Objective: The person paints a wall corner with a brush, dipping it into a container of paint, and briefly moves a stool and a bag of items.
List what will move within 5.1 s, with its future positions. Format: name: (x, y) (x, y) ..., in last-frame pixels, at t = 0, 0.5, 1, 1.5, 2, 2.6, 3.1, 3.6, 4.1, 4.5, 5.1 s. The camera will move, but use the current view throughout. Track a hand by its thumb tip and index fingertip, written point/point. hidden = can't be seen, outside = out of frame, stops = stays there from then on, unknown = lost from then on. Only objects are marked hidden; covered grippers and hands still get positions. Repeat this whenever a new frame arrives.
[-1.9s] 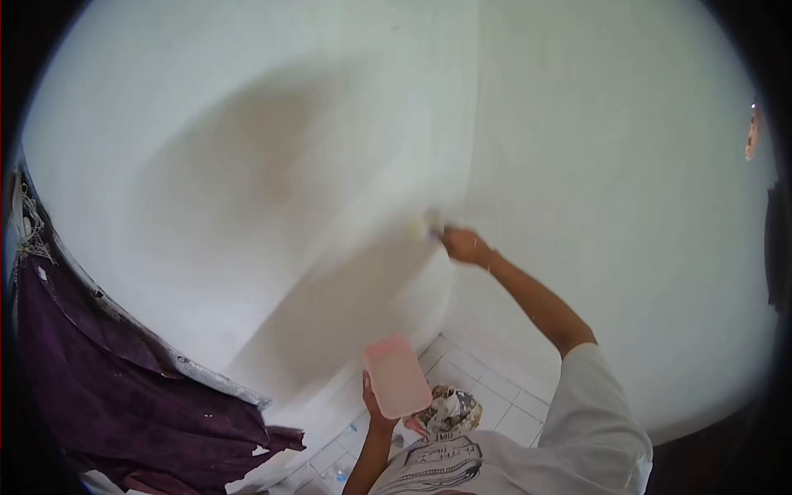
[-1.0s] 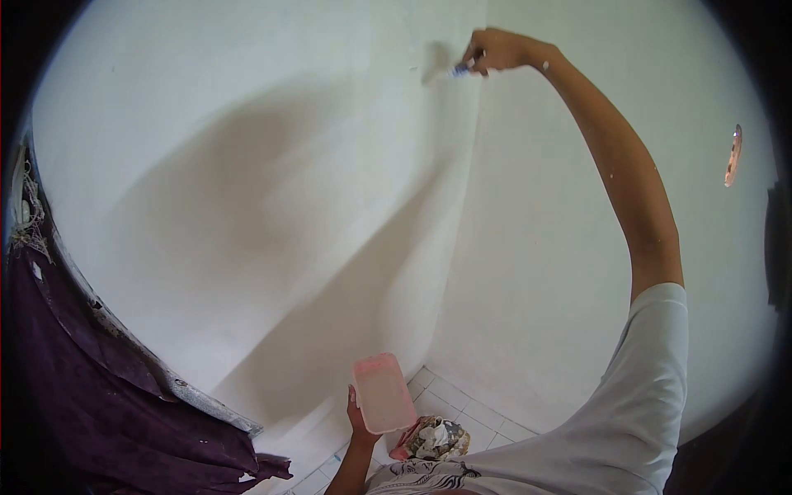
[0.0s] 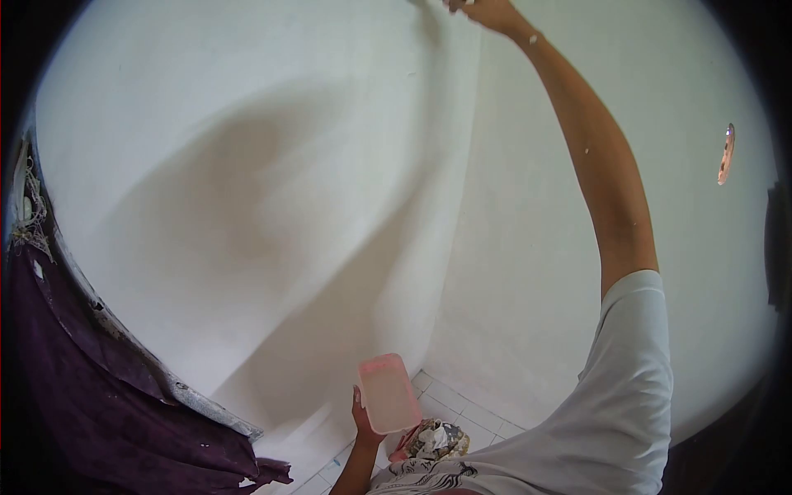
blue-handled paintbrush: (450, 2) (443, 27) (435, 54) (443, 72) (448, 78) (442, 130) (459, 59) (416, 286) (411, 149) (381, 352) (377, 306)
pink plastic paint container: (390, 394) (394, 400) (382, 402) (378, 403) (380, 402) (384, 404) (390, 407) (373, 411) (364, 413) (344, 426) (360, 430)
left hand: (353, 387)/(381, 375) (356, 393)/(385, 381) (350, 399)/(374, 384) (342, 400)/(370, 385) (344, 401)/(372, 384) (350, 400)/(375, 385) (353, 403)/(381, 389) (337, 406)/(364, 393) (328, 402)/(360, 393) (313, 417)/(345, 406) (328, 417)/(358, 409)
right hand: (449, 2)/outside (462, 2)/outside (458, 52)/(444, 49) (465, 66)/(452, 65) (465, 73)/(454, 69) (452, 142)/(442, 125) (468, 74)/(462, 60) (424, 288)/(413, 275) (417, 180)/(415, 163) (389, 356)/(380, 344) (386, 320)/(376, 300)

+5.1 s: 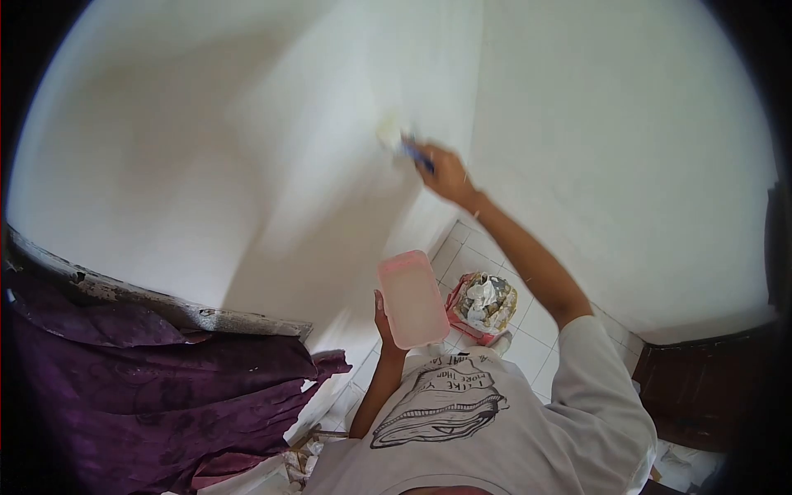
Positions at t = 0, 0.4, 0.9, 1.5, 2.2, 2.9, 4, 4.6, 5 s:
blue-handled paintbrush: (410, 147) (425, 76) (438, 199) (436, 185) (446, 133) (440, 72) (445, 91) (435, 188) (415, 88)
pink plastic paint container: (412, 299) (413, 293) (424, 275) (429, 266) (435, 253) (438, 254) (451, 258) (430, 262) (426, 261)
left hand: (376, 292)/(406, 274) (378, 286)/(411, 265) (389, 272)/(417, 249) unknown
right hand: (423, 162)/(407, 141) (445, 92)/(435, 83) (441, 189)/(429, 183) (440, 184)/(429, 172) (450, 134)/(445, 123) (451, 93)/(441, 65) (465, 97)/(444, 89) (446, 187)/(428, 179) (426, 103)/(416, 83)

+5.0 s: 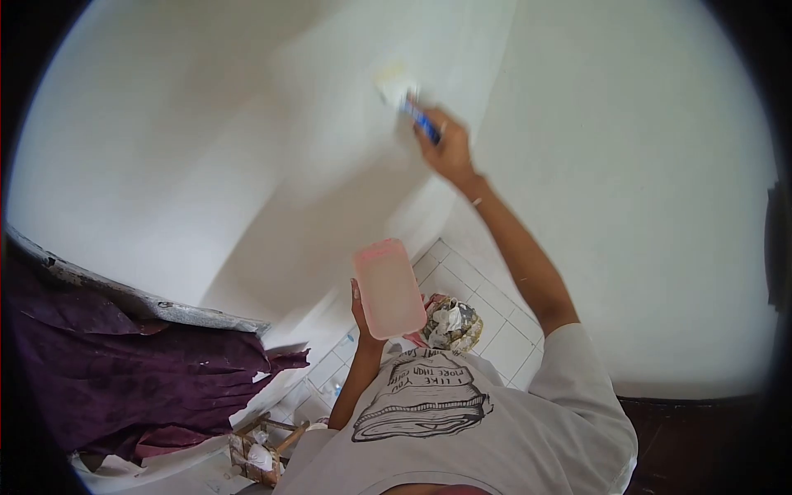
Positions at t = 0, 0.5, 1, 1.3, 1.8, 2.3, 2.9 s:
blue-handled paintbrush: (413, 111) (412, 156) (396, 257) (422, 210) (425, 157) (508, 21) (456, 219)
pink plastic paint container: (390, 288) (370, 295) (364, 312) (370, 311) (383, 301) (416, 288) (416, 294)
left hand: (352, 280)/(386, 259) (336, 284)/(373, 267) (334, 298)/(368, 285) (338, 296)/(370, 285) (351, 290)/(387, 273) (384, 279)/(414, 258) (390, 289)/(415, 271)
right hand: (421, 130)/(415, 107) (428, 169)/(418, 158) (404, 257)/(400, 247) (429, 218)/(430, 219) (431, 161)/(429, 164) (506, 36)/(506, 56) (463, 221)/(460, 237)

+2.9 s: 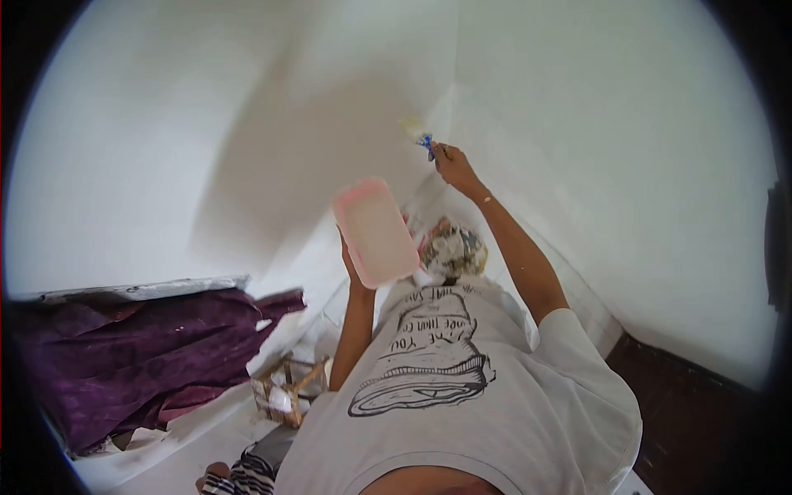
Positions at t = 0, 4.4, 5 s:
red stool with cluttered, paint-stained top: (450, 250) (467, 263) (471, 260)
right hand: (432, 143)/(433, 160) (501, 262)/(495, 265) (504, 262)/(501, 265)

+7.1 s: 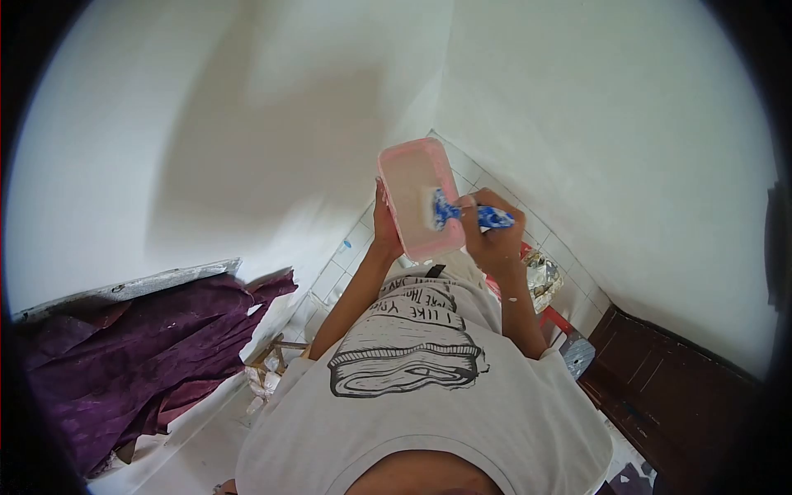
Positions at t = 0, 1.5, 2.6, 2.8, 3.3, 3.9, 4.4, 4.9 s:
blue-handled paintbrush: (460, 212) (477, 47) outside hidden hidden hidden (598, 68) hidden
pink plastic paint container: (421, 198) (379, 149) (350, 62) (457, 73) (484, 170) (425, 245) (428, 250) (449, 222)
left hand: (376, 179)/(417, 167) (330, 146)/(360, 123) (319, 44)/(351, 43) (419, 45)/(452, 48) (444, 146)/(476, 132) (384, 233)/(418, 212) (383, 242)/(416, 219) (403, 212)/(438, 189)
right hand: (462, 202)/(462, 206) (486, 67)/(486, 43) outside unknown

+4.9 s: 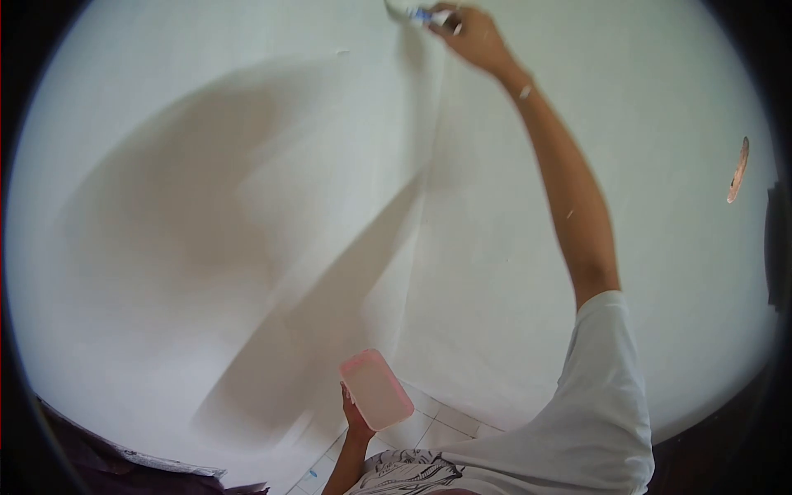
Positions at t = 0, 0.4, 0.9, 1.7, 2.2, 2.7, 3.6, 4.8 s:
blue-handled paintbrush: (422, 16) (415, 251) (368, 216) (375, 200) (381, 252) (382, 318) (377, 321) (368, 279)
pink plastic paint container: (376, 390) (380, 392) (358, 416) (354, 422) (356, 413) (355, 410) (353, 417) (377, 424)
left hand: (341, 384)/(364, 370) (345, 386)/(369, 372) (326, 410)/(346, 395) (324, 417)/(347, 401) (325, 411)/(352, 396) (326, 405)/(351, 389) (321, 415)/(339, 398) (349, 425)/(367, 409)
right hand: (429, 26)/(433, 12) (427, 253)/(414, 246) (376, 232)/(372, 214) (383, 215)/(381, 197) (396, 256)/(391, 250) (391, 319)/(384, 307) (392, 329)/(376, 317) (373, 289)/(366, 268)

